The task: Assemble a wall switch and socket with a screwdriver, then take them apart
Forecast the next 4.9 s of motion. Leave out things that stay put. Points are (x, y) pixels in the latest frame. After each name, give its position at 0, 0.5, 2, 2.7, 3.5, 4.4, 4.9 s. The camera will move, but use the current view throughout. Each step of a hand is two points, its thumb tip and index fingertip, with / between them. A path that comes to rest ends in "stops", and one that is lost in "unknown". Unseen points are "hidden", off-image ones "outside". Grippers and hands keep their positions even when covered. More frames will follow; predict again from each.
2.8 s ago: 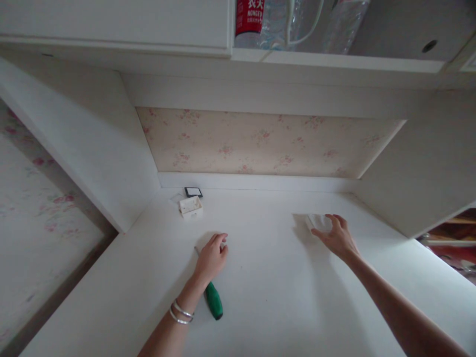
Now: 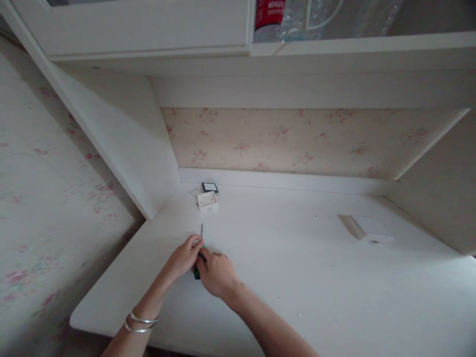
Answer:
green-handled screwdriver: (199, 261) (187, 250) hidden (187, 255) stops
white open mounting box: (208, 201) (208, 201) (221, 203) (263, 246) (266, 258) (259, 233) (275, 241)
left hand: (201, 241)/(201, 241) (191, 245)/(192, 235) (217, 209)/(219, 213) (266, 260)/(267, 263) (251, 245)/(252, 242) (251, 248)/(255, 240) (216, 192)/(217, 193)
right hand: (200, 260)/(199, 258) (232, 271)/(227, 272) (303, 265)/(297, 264) (301, 266)/(295, 265) (275, 252)/(271, 252) (284, 234)/(282, 235) (299, 245)/(296, 248)

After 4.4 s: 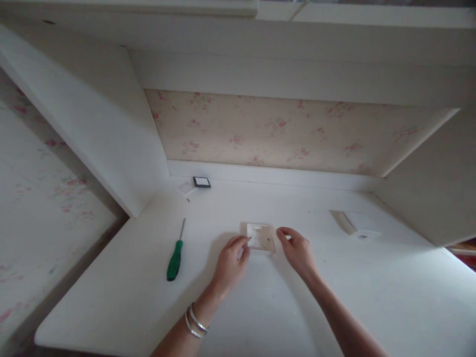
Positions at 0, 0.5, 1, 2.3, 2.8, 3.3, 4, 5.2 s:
white open mounting box: (260, 238) (263, 253) stops
dark-framed socket panel: (202, 181) (202, 181) (202, 183) (266, 234) (266, 230) (265, 233) stops
left hand: (247, 248)/(250, 239) (208, 187)/(209, 189) (201, 181)/(203, 183) (252, 232)/(254, 236) (257, 242)/(253, 226) (251, 239)/(251, 228) stops
right hand: (280, 232)/(277, 233) (295, 244)/(291, 246) (295, 241)/(290, 244) (279, 235)/(273, 229) (280, 235)/(276, 225) (278, 237)/(272, 231) stops

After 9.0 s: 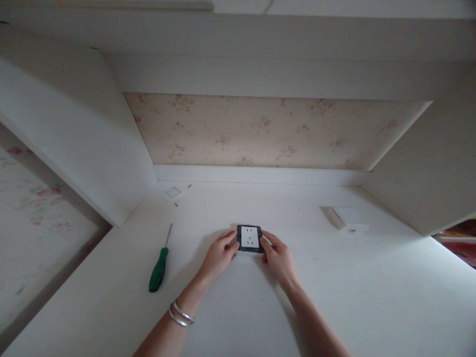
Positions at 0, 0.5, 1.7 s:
right hand: (262, 237)/(259, 232) (262, 238)/(259, 232) (258, 250)/(260, 235)

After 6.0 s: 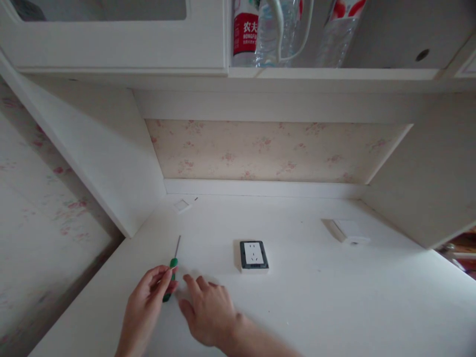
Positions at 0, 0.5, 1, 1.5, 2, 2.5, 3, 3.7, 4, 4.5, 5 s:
green-handled screwdriver: (172, 273) (175, 270) (193, 267) (288, 247) (279, 253) (281, 267) stops
white open mounting box: (255, 271) (255, 271) (255, 271) (255, 271) (256, 270) (256, 286) (256, 291) stops
dark-framed socket panel: (254, 254) (254, 254) (254, 254) (254, 254) (255, 254) (254, 268) (255, 272) stops
small metal screw: (175, 268) hidden hidden hidden hidden hidden hidden (243, 265) (246, 267) stops
left hand: (171, 272)/(169, 268) (160, 287)/(158, 279) (156, 283)/(156, 276) (222, 248)/(224, 245) (240, 253)/(242, 252) (241, 270)/(243, 265) (241, 275)/(244, 272) (243, 265)/(245, 260) (243, 268)/(249, 266) (240, 269)/(251, 268) (240, 271)/(250, 269)
right hand: (184, 307)/(184, 279) (163, 302)/(167, 281) (189, 292)/(185, 273) (280, 256)/(282, 247) (273, 260)/(273, 254) (274, 277)/(274, 269) (273, 284)/(272, 274) (276, 281)/(278, 269) stops

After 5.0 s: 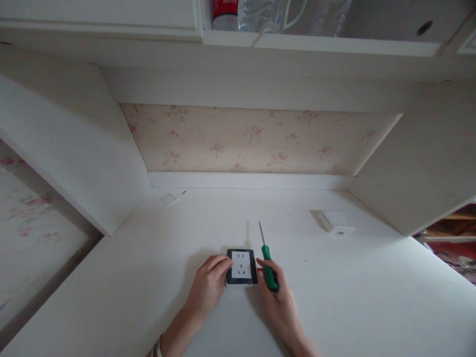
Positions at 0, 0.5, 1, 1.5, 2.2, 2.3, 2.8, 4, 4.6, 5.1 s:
green-handled screwdriver: (269, 262) (269, 263) (280, 263) (290, 244) (263, 248) (263, 249) (258, 249) (245, 252) (246, 253) (242, 257)
small metal screw: (231, 264) (231, 264) (228, 265) (228, 266) (228, 265) (228, 264) (224, 268) (220, 273) stops
left hand: (225, 267)/(236, 264) (226, 268)/(236, 264) (233, 283)/(228, 249) (232, 288)/(228, 249) stops
right hand: (260, 276)/(262, 263) (261, 275)/(262, 263) (274, 274)/(279, 259) (299, 239)/(297, 237) (265, 233)/(264, 242) (264, 234)/(264, 243) (258, 234)/(258, 244) (241, 238)/(246, 251) (241, 239)/(244, 251) (239, 244)/(243, 255)

